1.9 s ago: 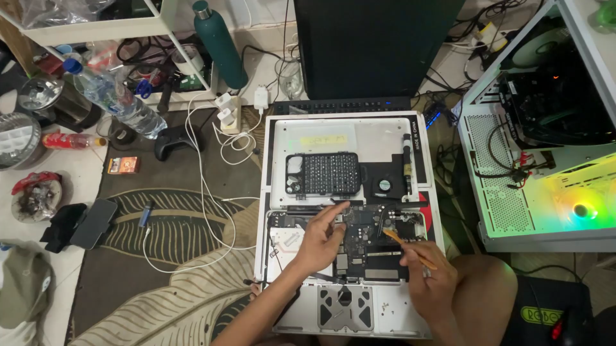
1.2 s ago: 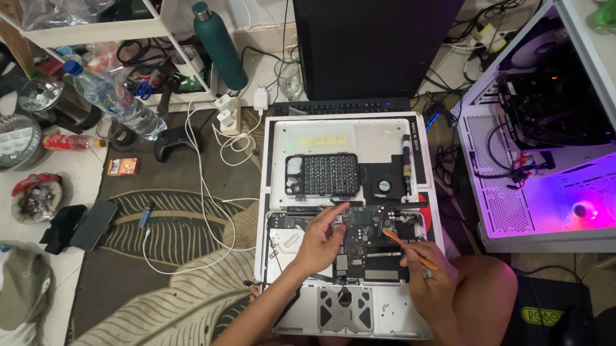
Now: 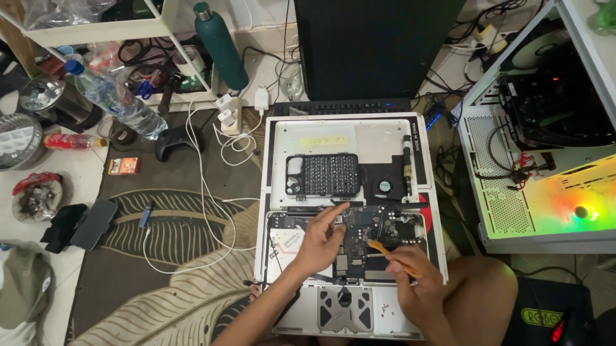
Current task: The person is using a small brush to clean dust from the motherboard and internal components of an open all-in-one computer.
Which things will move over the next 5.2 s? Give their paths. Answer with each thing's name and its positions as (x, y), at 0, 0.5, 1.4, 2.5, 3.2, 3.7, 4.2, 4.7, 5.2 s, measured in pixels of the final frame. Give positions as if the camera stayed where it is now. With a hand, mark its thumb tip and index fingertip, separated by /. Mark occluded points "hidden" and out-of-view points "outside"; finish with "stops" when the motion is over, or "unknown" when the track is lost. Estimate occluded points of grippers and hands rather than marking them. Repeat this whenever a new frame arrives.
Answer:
small orange-handled brush: (395, 259) (379, 265) (382, 268) (384, 266) (383, 263) (382, 266) (382, 276) (382, 264) (375, 265)
right hand: (393, 268)/(387, 259) (377, 275)/(375, 267) (382, 274)/(377, 270) (383, 273)/(378, 267) (383, 272)/(378, 265) (382, 272)/(378, 268) (379, 277)/(379, 277) (381, 274)/(376, 266) (373, 277)/(368, 267)

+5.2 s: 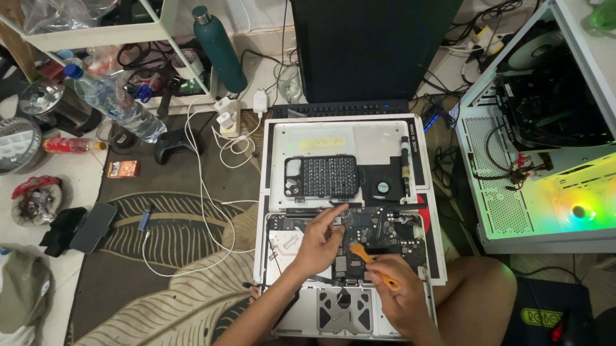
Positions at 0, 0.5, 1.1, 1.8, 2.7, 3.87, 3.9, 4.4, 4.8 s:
small orange-handled brush: (374, 266) (370, 262) (370, 260) (370, 262) (372, 260) (382, 261) stops
right hand: (372, 278)/(367, 269) (368, 278)/(361, 266) (367, 274)/(361, 262) (368, 274)/(362, 263) (370, 274)/(365, 260) (381, 268)/(377, 262) stops

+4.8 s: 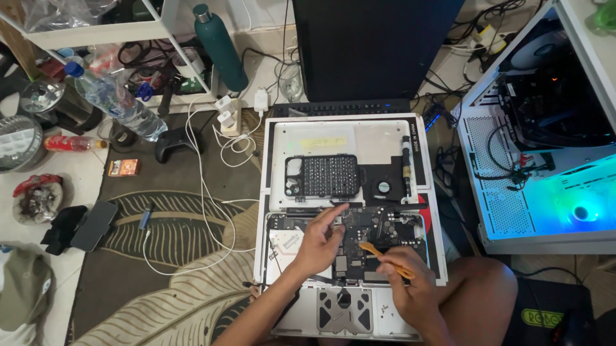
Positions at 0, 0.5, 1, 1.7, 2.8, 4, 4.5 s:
small orange-handled brush: (386, 259) (386, 260) (387, 260) (393, 257) (376, 270) (371, 244) (384, 247)
right hand: (385, 267)/(381, 261) (386, 267)/(380, 261) (385, 268)/(381, 261) (392, 266)/(389, 259) (374, 278)/(371, 273) (367, 251)/(363, 242) (383, 252)/(378, 249)

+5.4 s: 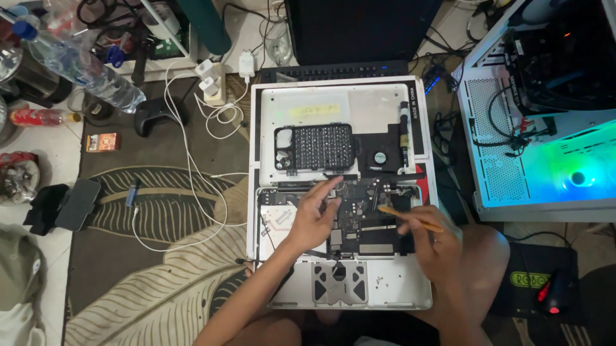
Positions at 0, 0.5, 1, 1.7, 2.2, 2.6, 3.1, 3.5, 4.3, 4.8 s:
small orange-handled brush: (410, 219) (392, 234) (397, 231) (428, 240) (430, 247) (432, 243) (434, 242) (432, 249) (452, 239) (417, 228)
right hand: (410, 222)/(404, 218) (392, 246)/(386, 233) (393, 242)/(391, 231) (426, 246)/(422, 243) (429, 247)/(422, 247) (431, 249)/(425, 245) (432, 250)/(426, 244) (429, 258)/(426, 249) (455, 240)/(449, 238) (414, 237)/(412, 227)

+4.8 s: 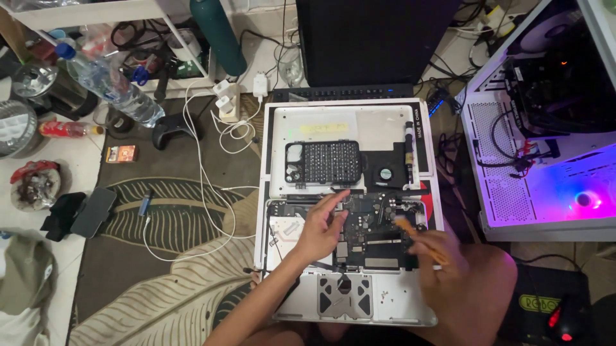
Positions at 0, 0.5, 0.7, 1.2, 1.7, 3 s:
small orange-handled brush: (420, 240) (377, 258) (379, 258) (381, 269) (370, 262) (366, 249)
right hand: (416, 250)/(415, 239) (376, 260)/(372, 257) (377, 267)/(374, 259) (380, 274)/(379, 270) (366, 272)/(363, 263) (364, 253)/(360, 250)

